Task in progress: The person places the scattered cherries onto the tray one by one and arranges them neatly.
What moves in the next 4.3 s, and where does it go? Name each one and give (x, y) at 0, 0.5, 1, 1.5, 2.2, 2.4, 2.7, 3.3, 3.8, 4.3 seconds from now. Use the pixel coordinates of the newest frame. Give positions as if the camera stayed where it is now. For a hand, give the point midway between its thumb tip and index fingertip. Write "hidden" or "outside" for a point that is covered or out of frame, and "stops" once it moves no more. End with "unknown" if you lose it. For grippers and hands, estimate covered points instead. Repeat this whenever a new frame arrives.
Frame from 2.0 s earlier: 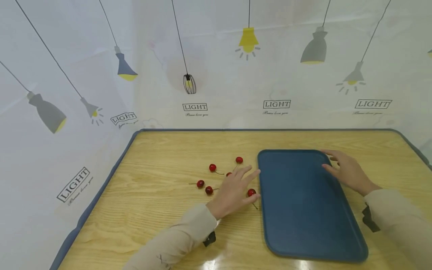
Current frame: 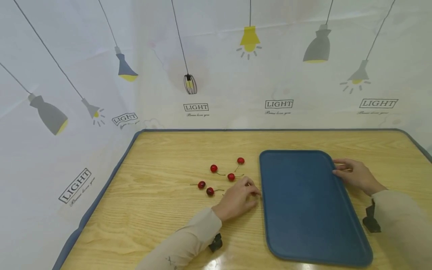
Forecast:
red cherry with stem: hidden hidden (256, 195) (254, 200) (260, 196) (264, 192) (273, 184) (298, 174) (314, 187) (323, 187)
left hand: (258, 195) (257, 188) (257, 187) (257, 187) (263, 183) (267, 179) (277, 172) (296, 162) (312, 174) (318, 175)

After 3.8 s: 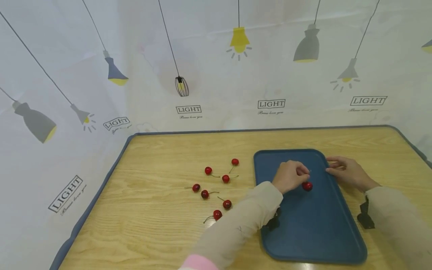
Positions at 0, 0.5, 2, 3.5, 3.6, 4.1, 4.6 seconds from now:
red cherry with stem: (307, 186) (315, 186) stops
left hand: (305, 173) (311, 174) (312, 175) (303, 171) (301, 171) (283, 173) (255, 165)

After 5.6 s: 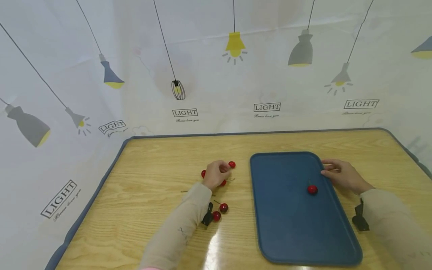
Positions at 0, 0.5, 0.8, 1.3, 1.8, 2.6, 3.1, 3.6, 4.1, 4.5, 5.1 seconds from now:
red cherry with stem: (232, 164) (232, 164) (232, 165) (231, 167) (229, 169) (233, 169) (251, 176) (270, 182) (288, 186) (291, 188) (294, 190)
left hand: (231, 169) (230, 169) (230, 169) (227, 166) (229, 162) (234, 160) (251, 166) (271, 170) (288, 174) (290, 175) (293, 176)

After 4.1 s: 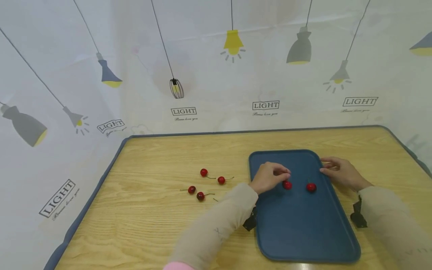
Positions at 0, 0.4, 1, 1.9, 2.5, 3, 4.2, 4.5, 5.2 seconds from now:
red cherry with stem: (287, 184) (290, 186) (292, 188) (293, 187) (298, 187) stops
left hand: (287, 173) (288, 173) (291, 175) stops

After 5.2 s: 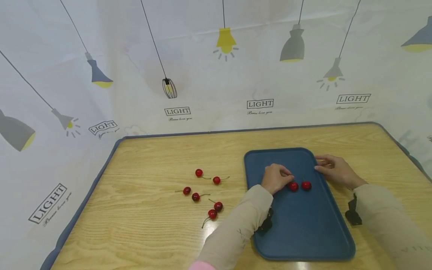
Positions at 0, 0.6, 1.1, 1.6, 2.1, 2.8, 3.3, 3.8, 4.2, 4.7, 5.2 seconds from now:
red cherry with stem: (217, 180) (217, 180) hidden hidden hidden hidden hidden hidden (220, 182) (223, 184) (234, 183)
left hand: (289, 174) (280, 168) (258, 166) (241, 171) (228, 173) (226, 176) (225, 176) (226, 175) (226, 172) (227, 172) (237, 170)

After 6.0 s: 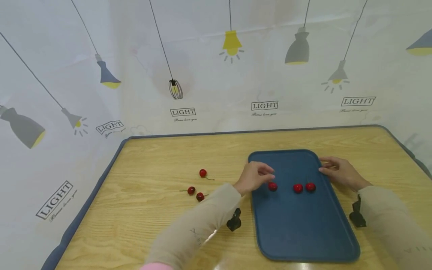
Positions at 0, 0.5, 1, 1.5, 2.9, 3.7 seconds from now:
red cherry with stem: (273, 186) (285, 188) (287, 191) (286, 189) stops
left hand: (271, 172) (283, 175) stops

